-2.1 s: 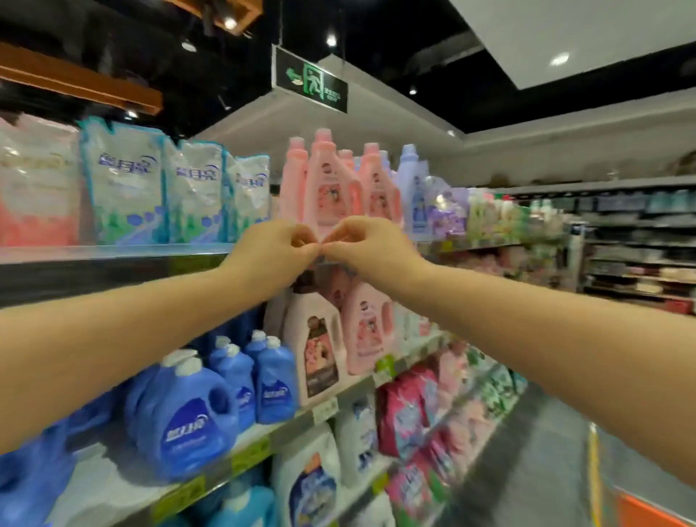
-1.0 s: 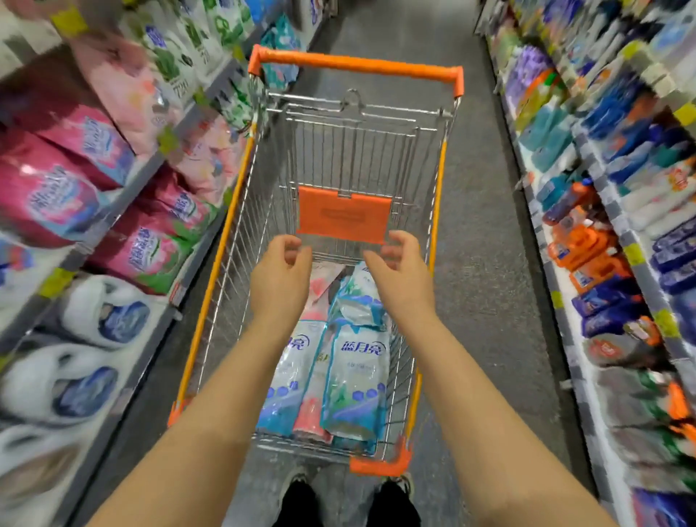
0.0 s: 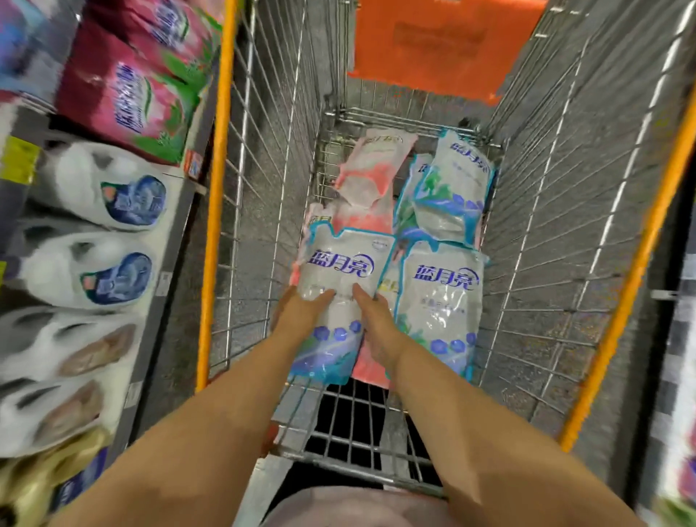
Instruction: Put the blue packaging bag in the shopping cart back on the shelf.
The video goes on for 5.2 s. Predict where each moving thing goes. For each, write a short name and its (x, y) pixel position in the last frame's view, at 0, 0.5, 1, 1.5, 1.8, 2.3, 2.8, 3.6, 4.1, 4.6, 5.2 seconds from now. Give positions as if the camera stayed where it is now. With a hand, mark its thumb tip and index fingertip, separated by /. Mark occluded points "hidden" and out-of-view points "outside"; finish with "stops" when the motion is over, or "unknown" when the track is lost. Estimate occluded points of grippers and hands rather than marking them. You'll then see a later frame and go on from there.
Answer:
blue and white detergent pouch: (335, 302) (367, 316) hidden hidden hidden hidden hidden hidden hidden hidden hidden
left hand: (333, 293)/(319, 291) (348, 291)/(339, 270) unknown
right hand: (347, 288)/(353, 290) (368, 297)/(369, 284) unknown

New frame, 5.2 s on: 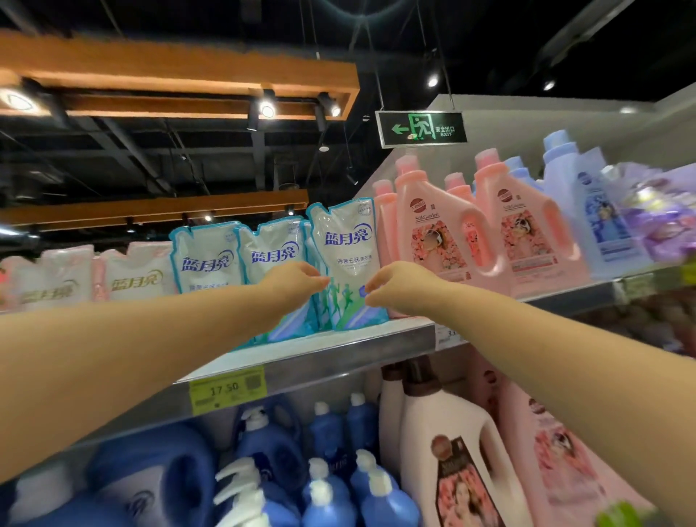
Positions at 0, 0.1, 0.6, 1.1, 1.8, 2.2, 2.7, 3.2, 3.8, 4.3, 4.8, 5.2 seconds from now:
blue and white detergent pouch: hidden hidden hidden hidden hidden hidden hidden hidden hidden (480, 224) (305, 215) (282, 280)

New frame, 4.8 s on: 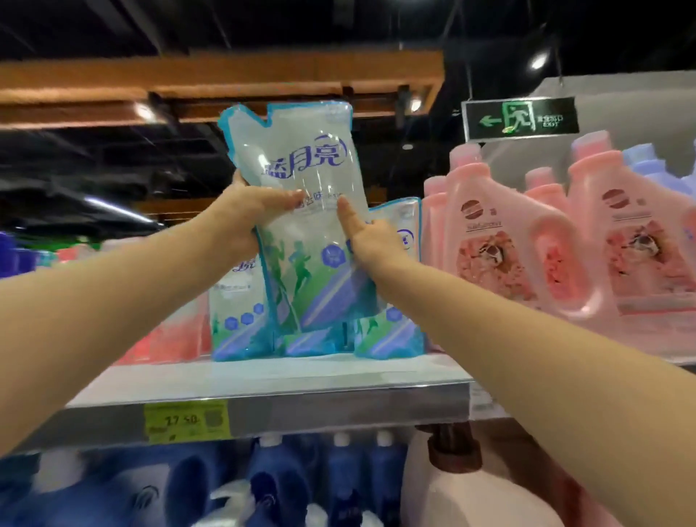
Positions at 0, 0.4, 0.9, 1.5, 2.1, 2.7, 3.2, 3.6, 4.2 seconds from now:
blue and white detergent pouch: (304, 217) (290, 290) (289, 290) (295, 289) (293, 286) (261, 290) hidden hidden hidden
left hand: (303, 201)/(284, 173) (285, 272)/(268, 246) (289, 330)/(273, 315) (301, 323)/(278, 314) (284, 316)/(250, 291) (286, 316)/(293, 330) unknown
right hand: (335, 195)/(340, 236) (302, 260)/(323, 286) (296, 341)/(308, 276) (311, 332)/(320, 275) (310, 327)/(325, 272) (304, 315)/(298, 307) unknown

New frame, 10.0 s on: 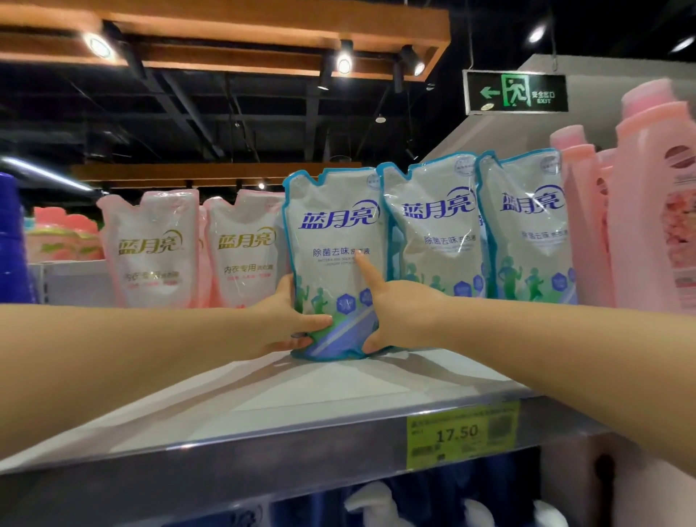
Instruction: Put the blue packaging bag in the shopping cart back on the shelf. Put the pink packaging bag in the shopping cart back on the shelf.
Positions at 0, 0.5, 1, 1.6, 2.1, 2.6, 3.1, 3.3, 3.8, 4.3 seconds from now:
blue and white detergent pouch: (336, 263) (341, 263) (407, 253) (407, 253) (407, 253) hidden hidden hidden hidden hidden
left hand: (334, 318)/(310, 281) (337, 339)/(309, 294) (354, 300)/(339, 281) unknown
right hand: (361, 341)/(354, 243) (378, 338)/(361, 251) (505, 305)/(495, 320) unknown

